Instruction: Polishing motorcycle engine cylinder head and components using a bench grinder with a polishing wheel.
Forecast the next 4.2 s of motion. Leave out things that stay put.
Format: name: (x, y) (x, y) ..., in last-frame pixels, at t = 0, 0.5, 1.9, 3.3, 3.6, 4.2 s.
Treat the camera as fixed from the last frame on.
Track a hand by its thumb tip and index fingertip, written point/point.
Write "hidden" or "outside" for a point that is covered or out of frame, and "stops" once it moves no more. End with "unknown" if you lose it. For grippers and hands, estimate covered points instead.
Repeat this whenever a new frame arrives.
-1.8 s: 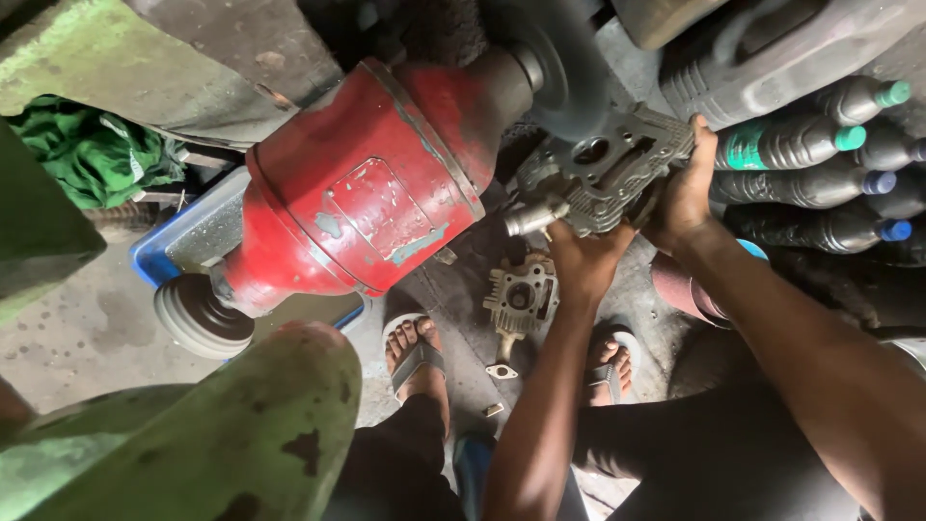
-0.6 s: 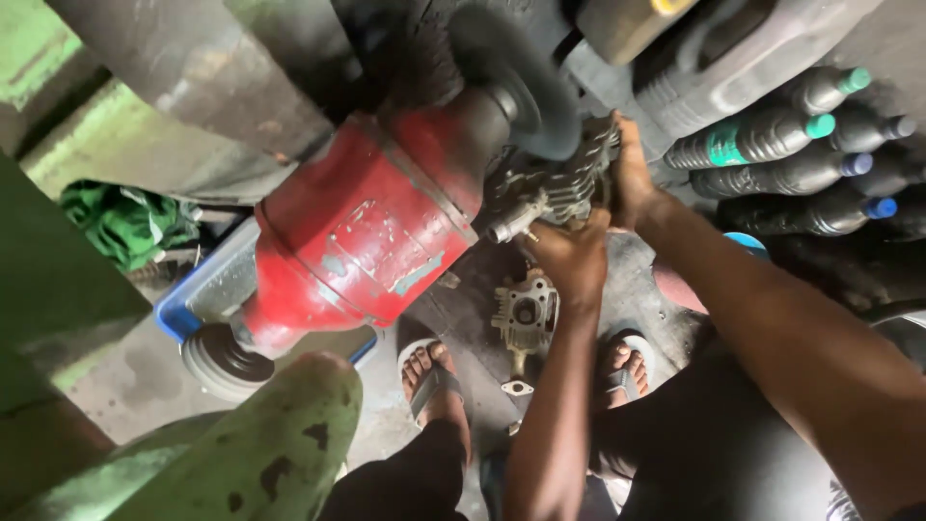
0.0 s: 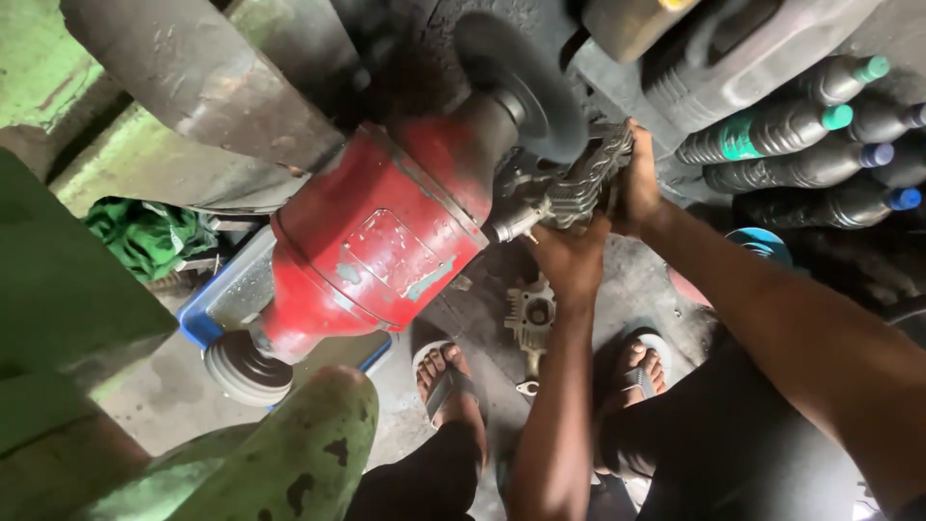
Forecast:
dark grey finned cylinder head with short pipe: (572, 181) (568, 184) (634, 242) (648, 297) stops
left hand: (602, 214)/(537, 185) (605, 211)/(533, 187) (671, 294)/(628, 272) (570, 386)/(571, 380) (566, 412)/(564, 410) (677, 285)/(666, 279)
right hand: (639, 119)/(569, 143) (623, 122)/(567, 143) (690, 195)/(657, 213) (671, 309)/(652, 285) unknown

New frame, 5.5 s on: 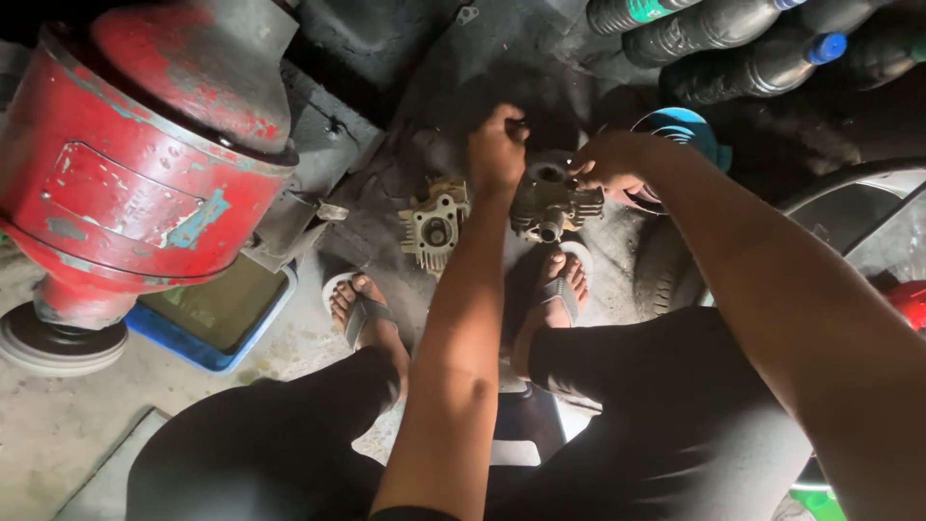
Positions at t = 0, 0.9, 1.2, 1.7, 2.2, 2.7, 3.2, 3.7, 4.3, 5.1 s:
silver and tan cylinder head with flanged intake pipe: (437, 229) (440, 228) (441, 231) (466, 177) (562, 97) (573, 71) (497, 91) (442, 85) (462, 52) (451, 65)
left hand: (522, 128)/(521, 113) (452, 246)/(419, 237) (466, 276)/(412, 261) (490, 247)/(445, 233) (540, 259)/(434, 170) (462, 204)/(459, 166) (524, 156)/(493, 125) (421, 129)/(382, 84) (446, 104)/(421, 61) (438, 108)/(415, 75)
right hand: (579, 185)/(569, 169) (579, 163)/(569, 153) (548, 168)/(540, 157) (535, 154)/(546, 121) (606, 71)/(560, 46) (615, 40)/(552, 20) (500, 31)/(461, 47) (466, 16)/(435, 40) outside/(451, 8) outside/(443, 10)

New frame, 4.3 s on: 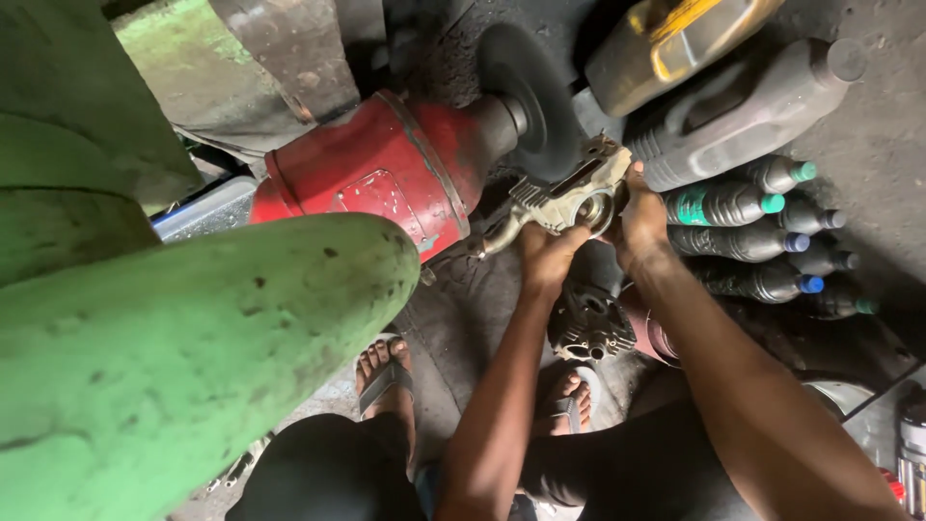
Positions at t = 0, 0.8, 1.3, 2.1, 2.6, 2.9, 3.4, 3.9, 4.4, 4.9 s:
silver and tan cylinder head with flanged intake pipe: (572, 192) (558, 196) (588, 190) (577, 215) (622, 245) (614, 264) (575, 228) (559, 220) (574, 208) (563, 204)
left hand: (585, 229)/(578, 194) (588, 231)/(581, 204) (602, 234)/(586, 199) (606, 259)/(582, 221) (600, 295)/(570, 267) (607, 325)/(570, 242) (600, 282)/(544, 228) (585, 265)/(537, 212) (587, 255)/(553, 199) (582, 251)/(543, 197)
right hand: (637, 163)/(602, 170) (626, 164)/(592, 168) (654, 170)/(605, 168) (643, 179)/(598, 174) (681, 178)/(617, 198) (635, 195)/(600, 224) (609, 212)/(584, 208) (583, 237)/(563, 198) (618, 211)/(594, 198) (590, 228)/(581, 194)

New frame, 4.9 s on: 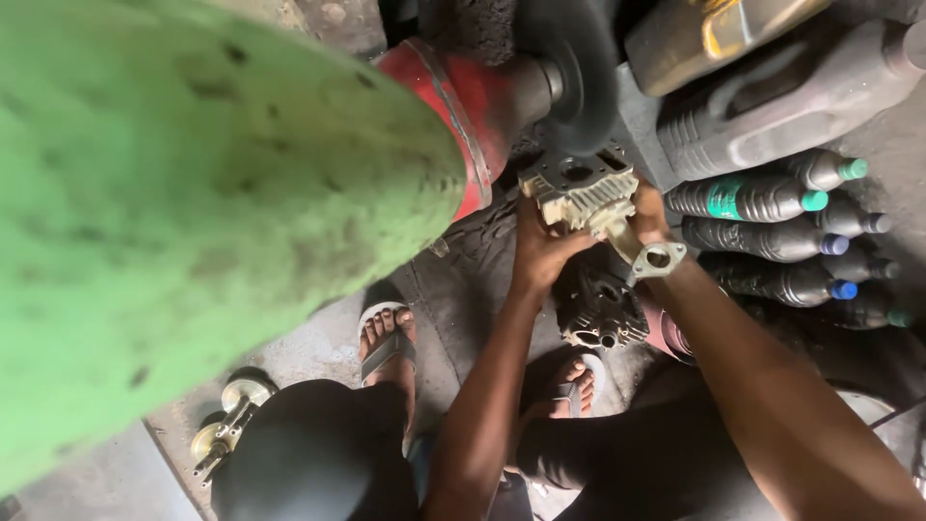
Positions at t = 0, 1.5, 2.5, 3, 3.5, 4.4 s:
silver and tan cylinder head with flanged intake pipe: (582, 185) (605, 183) (609, 181) (597, 189) (587, 196) (612, 235)
left hand: (598, 236)/(561, 177) (618, 227)/(588, 170) (625, 228)/(589, 168) (618, 237)/(578, 179) (596, 247)/(555, 190) (583, 266)/(559, 204)
right hand: (608, 213)/(600, 177) (679, 260)/(661, 234) (689, 254)/(661, 242) (639, 182)/(607, 180) (621, 190)/(601, 186) (631, 213)/(607, 217)

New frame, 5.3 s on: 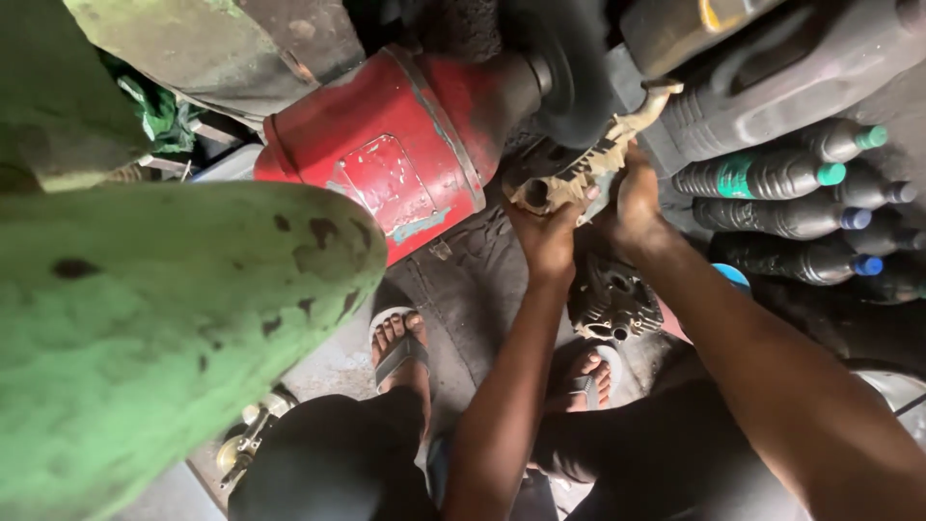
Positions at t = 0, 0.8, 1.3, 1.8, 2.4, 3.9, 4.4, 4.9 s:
silver and tan cylinder head with flanged intake pipe: (569, 174) (570, 167) (577, 163) (576, 161) (576, 177) (606, 158) (587, 190) (596, 164)
left hand: (591, 198)/(521, 163) (585, 192)/(523, 157) (601, 192)/(575, 156) (600, 190)/(552, 156) (597, 212)/(526, 182) (620, 206)/(582, 160) (611, 233)/(529, 206) (601, 212)/(544, 168)
right hand: (631, 136)/(583, 131) (624, 137)/(586, 131) (645, 129)/(610, 127) (631, 129)/(590, 126) (626, 135)/(588, 137) (669, 134)/(629, 128) (633, 147)/(601, 145) (649, 137)/(615, 129)

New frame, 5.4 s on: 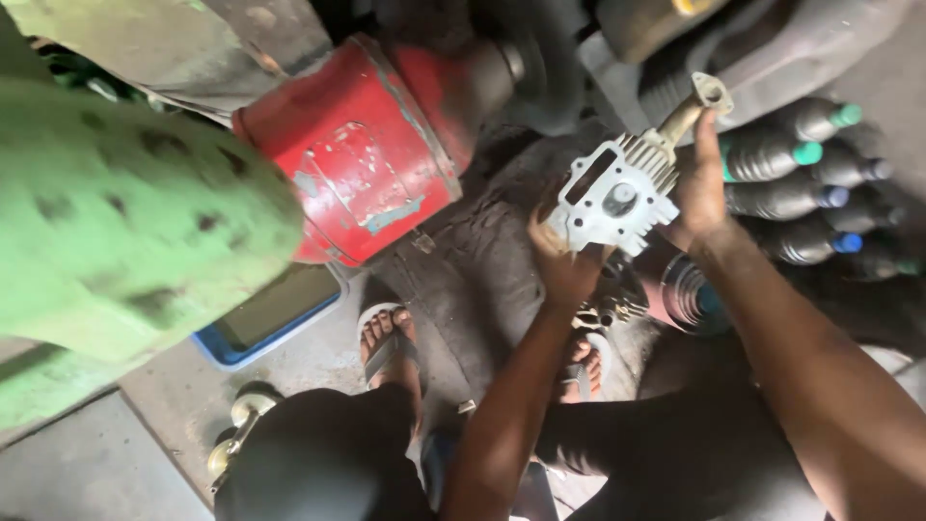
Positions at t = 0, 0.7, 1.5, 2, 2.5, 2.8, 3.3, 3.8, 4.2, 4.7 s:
silver and tan cylinder head with flanged intake pipe: (613, 197) (647, 344) outside (673, 499) (668, 496) (743, 349) (590, 485) outside hidden hidden
left hand: (615, 239)/(543, 202) (627, 377)/(513, 327) outside/(550, 520) outside/(522, 494) outside/(634, 516) (682, 517)/(804, 504) (640, 478)/(690, 441) (615, 392)/(650, 356) (639, 417)/(664, 379) (647, 456)/(660, 415)
right hand: (724, 116)/(636, 128) (801, 215)/(693, 204) outside/(818, 392) outside/(776, 338) (774, 509)/(782, 402) (742, 440)/(785, 445) outside outside (598, 481)/(596, 483) (602, 309)/(568, 328)

